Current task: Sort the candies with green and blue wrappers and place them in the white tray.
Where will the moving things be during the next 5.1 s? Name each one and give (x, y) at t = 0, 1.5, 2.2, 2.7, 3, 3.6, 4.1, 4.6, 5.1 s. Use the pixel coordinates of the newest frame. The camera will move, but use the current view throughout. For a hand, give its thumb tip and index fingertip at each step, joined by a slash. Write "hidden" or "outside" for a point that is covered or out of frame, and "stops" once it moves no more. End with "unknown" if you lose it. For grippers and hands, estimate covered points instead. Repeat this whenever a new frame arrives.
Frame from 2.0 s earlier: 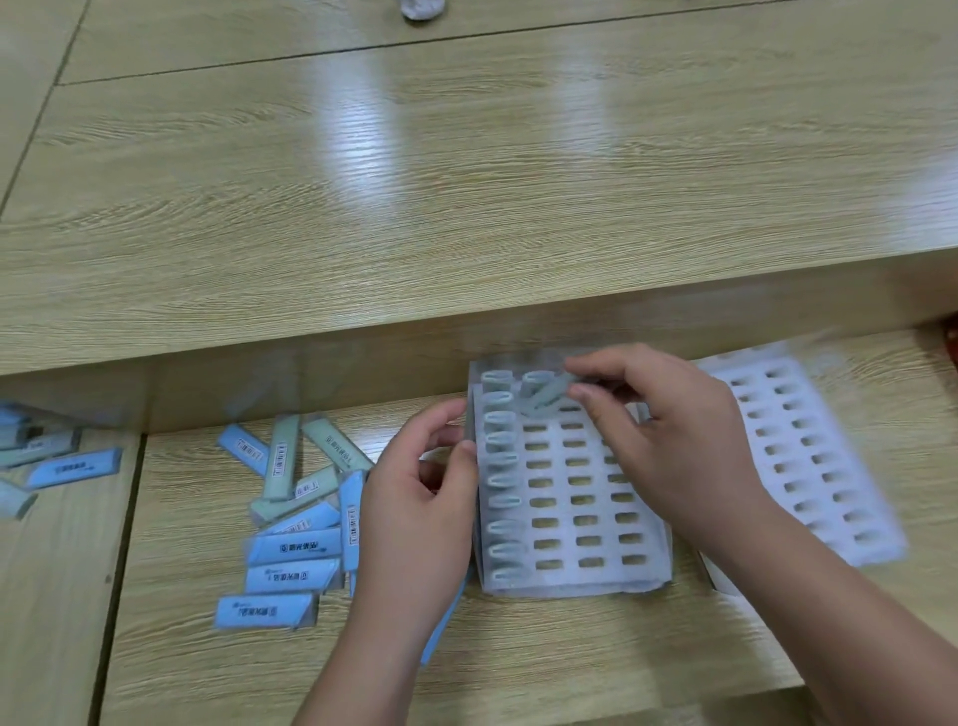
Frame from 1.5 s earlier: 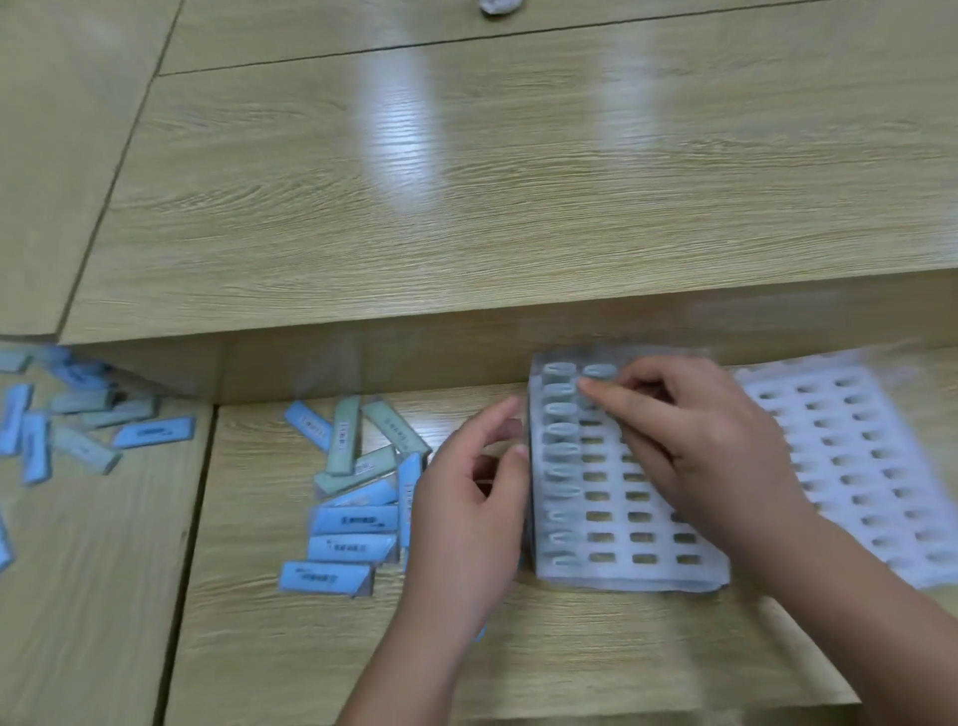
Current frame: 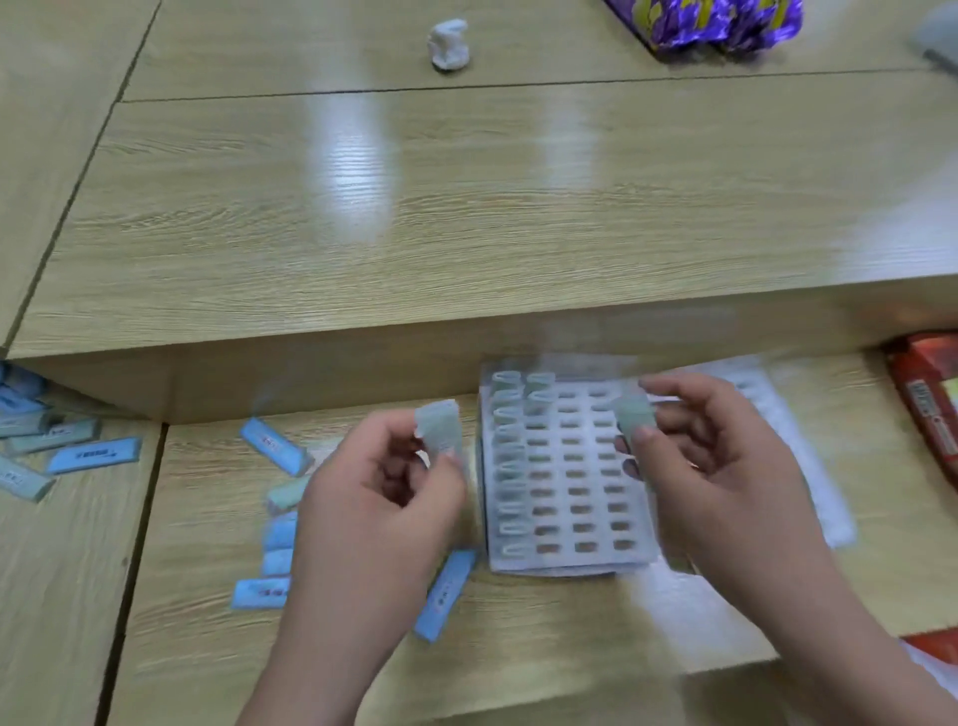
green wrapped candy: (633, 415) hidden (541, 410) stops
green wrapped candy: (440, 430) (544, 412) (539, 427) stops
green wrapped candy: (287, 494) (287, 494) (287, 494) (287, 494) (287, 494) (297, 486) (320, 473) (524, 500) (568, 436)
blue wrapped candy: (275, 446) (275, 446) (275, 446) (275, 446) (275, 446) (275, 446) (279, 449) (273, 451) (472, 456)
left hand: (455, 459)/(462, 451) (549, 429)/(565, 411) (502, 426)/(497, 395) (495, 434)/(497, 410) (450, 494)/(458, 464) (277, 490)/(271, 474) (259, 450)/(269, 417) (279, 467)/(266, 463) (473, 455)/(478, 463)
right hand: (637, 435)/(640, 386) (572, 410)/(552, 390) (567, 421)/(559, 401) (591, 441)/(561, 410) (596, 437)/(558, 412) (309, 457)/(321, 438) (340, 458)/(351, 450) (525, 530)/(490, 451) (569, 450)/(568, 430)

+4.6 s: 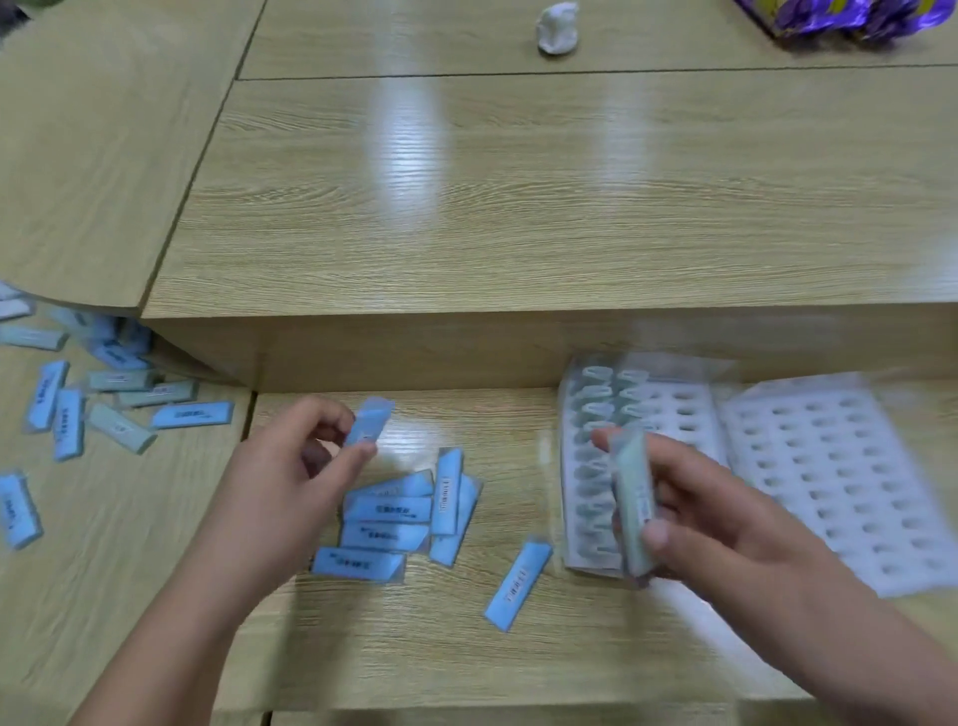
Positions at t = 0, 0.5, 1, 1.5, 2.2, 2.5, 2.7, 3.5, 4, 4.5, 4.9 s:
green wrapped candy: (635, 501) (665, 440) (628, 450) (634, 448) (643, 445) stops
blue wrapped candy: (367, 427) (567, 450) (576, 448) (658, 427) (721, 389) (708, 378) (715, 375) (695, 377) stops
blue wrapped candy: (518, 584) (518, 584) (518, 584) (518, 584) (518, 584) (518, 584) (518, 584) (518, 584) (504, 574) (639, 599) (773, 408)
blue wrapped candy: (446, 491) (446, 491) (446, 491) (446, 491) (446, 491) (446, 491) (446, 491) (446, 491) (446, 466) (515, 474) (697, 393)
left hand: (370, 443)/(361, 438) (571, 450)/(576, 458) (571, 435)/(590, 454) (654, 424)/(667, 419) (640, 446)/(646, 405) (628, 441)/(645, 396) (623, 443)/(643, 398) (424, 503)/(416, 471) (440, 463)/(441, 454) (522, 447)/(528, 426) (700, 383)/(709, 380)
right hand: (635, 532)/(602, 447) (665, 454)/(667, 433) (684, 522)/(678, 481) (718, 431)/(700, 396) (734, 398)/(738, 371) (722, 382)/(722, 364) (737, 382)/(732, 360) (459, 604)/(461, 545) (551, 647)/(512, 573) (640, 607)/(634, 576) (818, 422)/(750, 372)

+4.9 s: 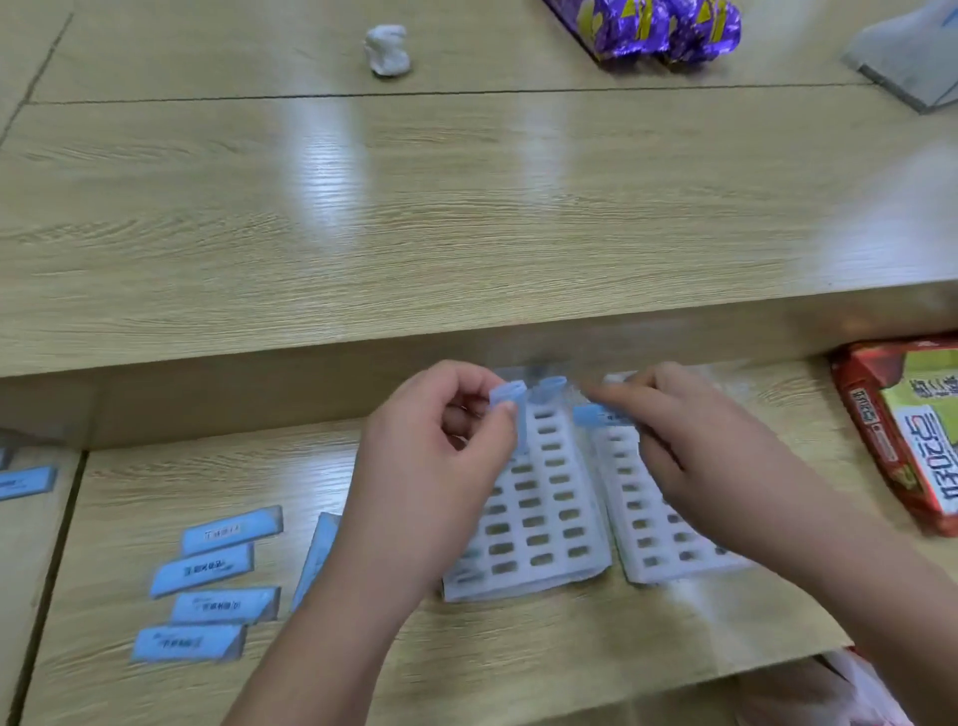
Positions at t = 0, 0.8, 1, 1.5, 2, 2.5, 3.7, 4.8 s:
blue wrapped candy: (602, 415) (560, 391) (558, 387) (559, 393) (556, 400) stops
blue wrapped candy: (510, 412) (543, 407) (551, 404) (554, 411) stops
blue wrapped candy: (317, 557) (317, 557) (317, 557) (317, 557) (317, 557) (301, 605) (559, 369) (550, 379)
blue wrapped candy: (232, 530) (232, 530) (232, 530) (232, 530) (232, 530) (246, 527) (509, 394) (511, 417)
left hand: (513, 402)/(515, 399) (547, 413)/(552, 395) (555, 410)/(564, 389) (543, 433)/(550, 428) (520, 421)/(507, 395) (201, 593)/(208, 527) (516, 379)/(513, 376) (521, 423)/(516, 408)
right hand: (643, 424)/(582, 381) (611, 412)/(583, 390) (604, 413)/(570, 383) (595, 396)/(559, 377) (594, 388)/(574, 355) (330, 572)/(313, 581) (561, 374)/(570, 336) (572, 381)/(558, 337)

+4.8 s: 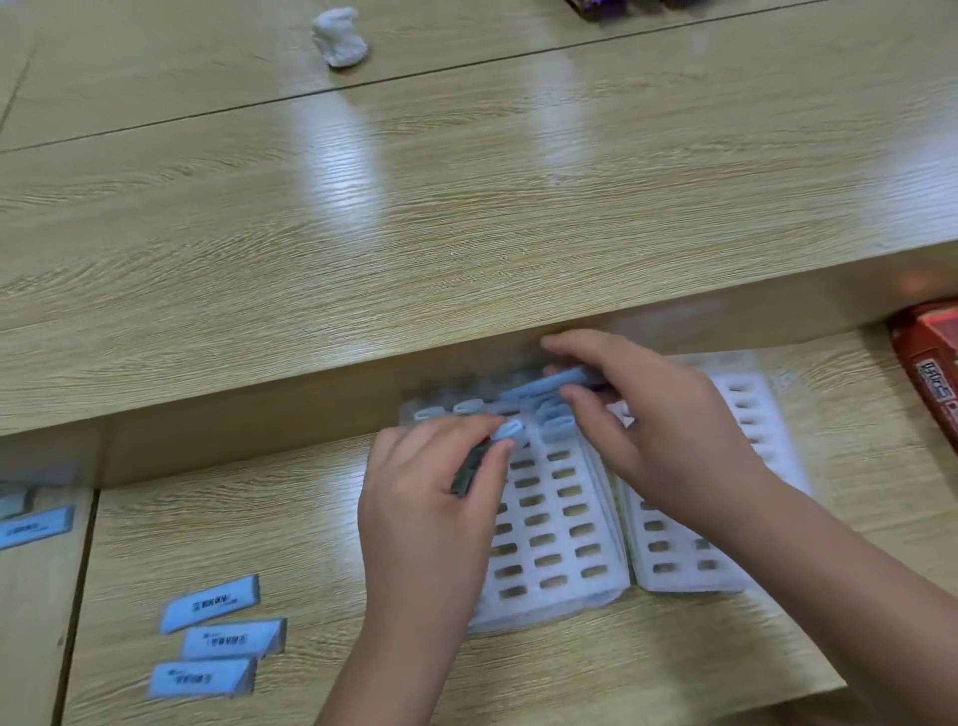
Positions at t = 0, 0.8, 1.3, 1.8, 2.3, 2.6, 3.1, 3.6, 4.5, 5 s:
blue wrapped candy: (545, 386) (518, 393) stops
blue wrapped candy: (506, 431) (508, 414) (509, 410) (521, 417) stops
blue wrapped candy: (233, 639) (233, 639) (233, 639) (233, 639) (233, 639) (233, 639) (252, 629) (479, 579) (558, 440) (535, 435)
blue wrapped candy: (202, 678) (202, 678) (202, 678) (202, 678) (202, 678) (189, 686) (181, 680) (287, 564) (528, 430) (524, 426)
left hand: (510, 442)/(505, 425) (508, 424)/(509, 407) (509, 415)/(512, 405) (510, 429)/(508, 418) (356, 513)/(364, 482) (153, 697)/(149, 641) (181, 709)/(163, 696) (322, 586)/(314, 570) (522, 445)/(519, 442) (513, 430)/(522, 420)
right hand: (567, 388)/(545, 342) (531, 388)/(523, 375) (566, 408)/(515, 387) (582, 413)/(520, 377) (526, 477)/(476, 443) (274, 666)/(253, 633) (263, 634)/(275, 607) (533, 574)/(499, 540) (580, 449)/(566, 438) (566, 453)/(548, 436)

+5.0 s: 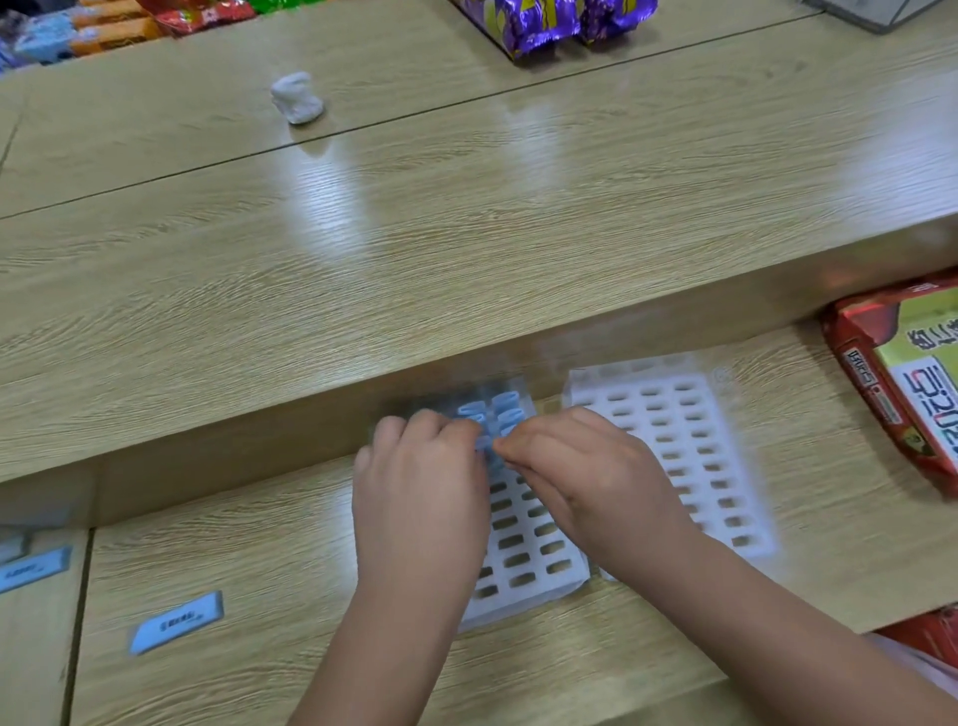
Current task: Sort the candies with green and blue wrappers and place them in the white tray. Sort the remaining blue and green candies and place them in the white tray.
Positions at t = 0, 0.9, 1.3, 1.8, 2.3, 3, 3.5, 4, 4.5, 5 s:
blue wrapped candy: (177, 621) (177, 621) (157, 630) (188, 613) (423, 545) (543, 440) (518, 441) (514, 457) (482, 514) hidden
blue wrapped candy: (494, 445) (485, 467) (488, 464) (488, 464) (488, 464) (488, 464) (488, 464) (488, 464) (488, 464) hidden
left hand: (473, 442)/(482, 432) (294, 582)/(298, 557) (141, 701)/(115, 670) (149, 653)/(114, 620) (409, 558)/(411, 530) (493, 530)/(475, 476) (489, 531)/(486, 470) (485, 531)/(485, 471) outside/(282, 679) outside
right hand: (523, 458)/(505, 445) (523, 472)/(500, 458) (179, 652)/(185, 599) (175, 629)/(186, 616) (398, 609)/(381, 508) (552, 435)/(545, 416) (535, 435)/(522, 424) (544, 451)/(540, 449) (510, 672)/(477, 653) outside

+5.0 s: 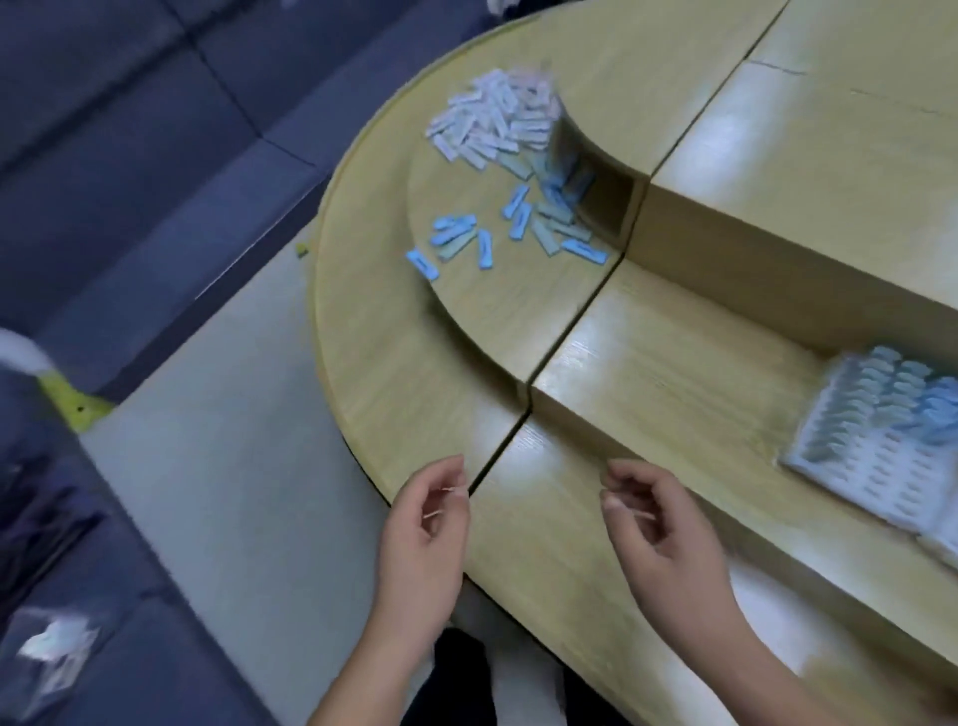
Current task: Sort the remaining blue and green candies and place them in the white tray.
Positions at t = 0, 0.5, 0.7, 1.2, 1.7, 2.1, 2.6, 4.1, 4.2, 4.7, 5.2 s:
bunch of blue and green candies: (516, 225) (516, 225) (516, 225) (516, 225) (516, 225) (525, 229) (549, 222) (487, 253) (481, 250) (479, 247) (488, 248)
left hand: (461, 491)/(468, 463) (213, 443)/(209, 415) (218, 381)/(218, 354) (295, 221)/(304, 199) (424, 191)/(447, 177) (462, 234)/(495, 213) (537, 181)/(562, 168) (494, 219)/(530, 214) (484, 223)/(526, 210) (431, 264)/(494, 224) (460, 243)/(506, 217)
right hand: (606, 504)/(605, 476) (358, 420)/(348, 397) (365, 386)/(360, 365) (381, 279)/(385, 257) (394, 242)/(420, 239) (439, 251)/(455, 252) (536, 188)/(575, 191) (503, 213)/(542, 204) (498, 215)/(536, 210) (473, 217)/(529, 217) (489, 227)/(525, 221)

